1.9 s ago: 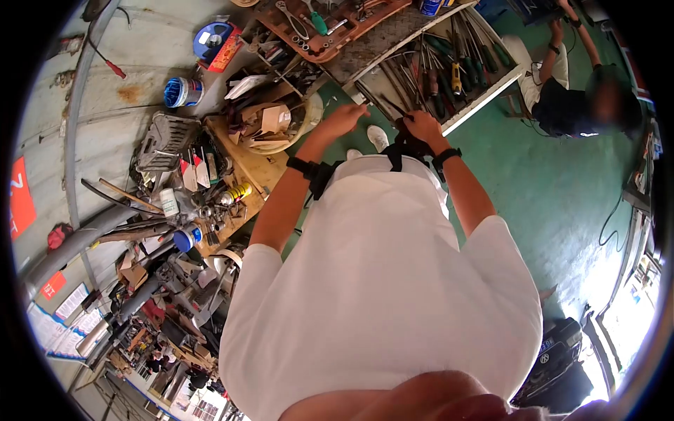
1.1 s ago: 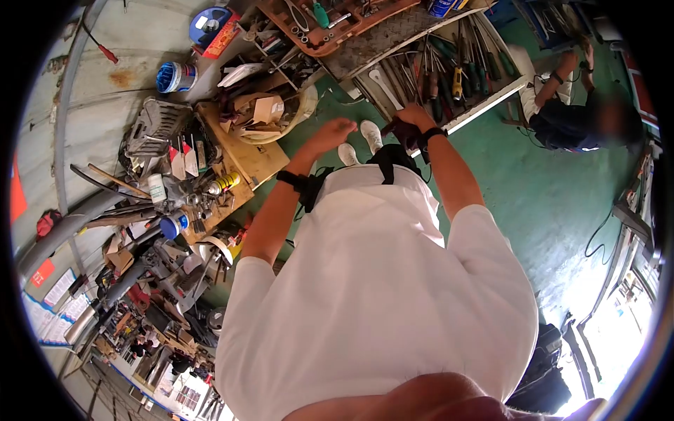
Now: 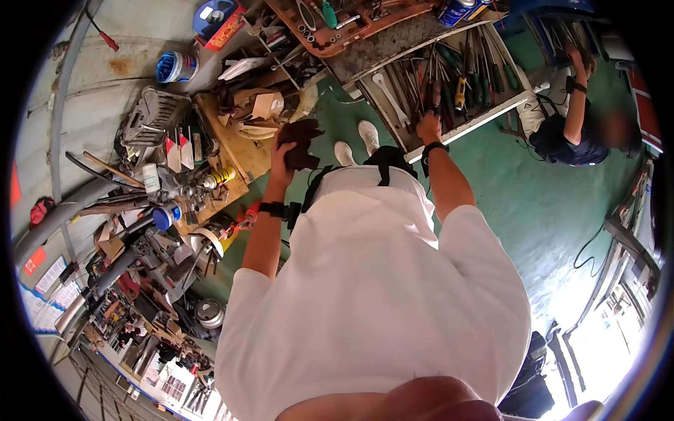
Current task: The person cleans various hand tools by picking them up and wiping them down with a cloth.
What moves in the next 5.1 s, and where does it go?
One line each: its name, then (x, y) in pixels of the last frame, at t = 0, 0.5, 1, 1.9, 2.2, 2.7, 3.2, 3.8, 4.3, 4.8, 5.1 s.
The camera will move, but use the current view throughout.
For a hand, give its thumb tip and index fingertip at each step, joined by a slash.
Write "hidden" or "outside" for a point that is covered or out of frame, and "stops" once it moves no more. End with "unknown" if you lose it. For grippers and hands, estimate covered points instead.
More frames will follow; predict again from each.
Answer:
dark maroon cloth: (300, 144) (307, 143) (311, 141) (357, 120) (325, 137) (322, 136) (378, 149) (399, 190) (418, 242) (424, 221) (417, 211)
long T-handle socket wrench: (433, 84) (437, 87) (441, 97) (396, 139) (375, 148) (385, 160) (383, 181) (422, 150) (427, 180) (452, 161) (458, 212)
left hand: (293, 144)/(288, 124) (300, 142)/(296, 122) (306, 141)/(304, 117) (368, 124)/(369, 98) (327, 135)/(341, 115) (302, 116)/(329, 95) (353, 124)/(393, 123) (395, 193)/(397, 166) (423, 253)/(438, 213) (429, 231)/(435, 209) (406, 221)/(413, 203)
right hand: (419, 120)/(428, 114) (429, 114)/(433, 107) (440, 133)/(440, 126) (422, 174)/(425, 179) (405, 183)/(412, 193) (397, 213)/(411, 220) (385, 212)/(395, 220) (394, 213)/(391, 219) (397, 236)/(404, 226) (490, 263)/(513, 257) (473, 231)/(473, 238)

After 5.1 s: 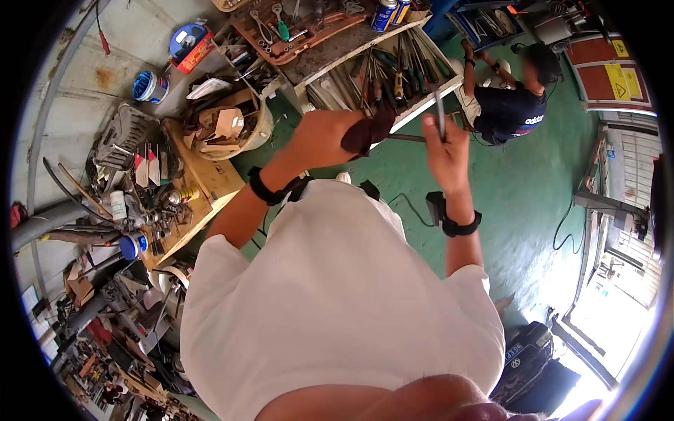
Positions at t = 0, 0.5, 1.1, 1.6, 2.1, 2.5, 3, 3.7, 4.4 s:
dark maroon cloth: (368, 132) (299, 106) (385, 108) (355, 110) (339, 134) (292, 111) (316, 126) (286, 126) (303, 140)
long T-handle socket wrench: (408, 138) (457, 140) (437, 141) (388, 101) (356, 141) (337, 145) (331, 138) (332, 156) (337, 172)
left hand: (360, 145)/(362, 124) (298, 120)/(296, 99) (375, 95)/(390, 95) (355, 125)/(352, 105) (326, 138)/(336, 120) (306, 120)/(293, 96) (313, 113)/(310, 104) (297, 125)/(283, 106) (312, 149)/(305, 127)
right hand: (419, 121)/(424, 136) (530, 150)/(515, 162) (419, 125)/(415, 130) (386, 140)/(388, 138) (361, 145)/(373, 153) (364, 175)/(374, 187) (349, 170)/(357, 179) (357, 183)/(365, 189) (364, 189)/(377, 209)

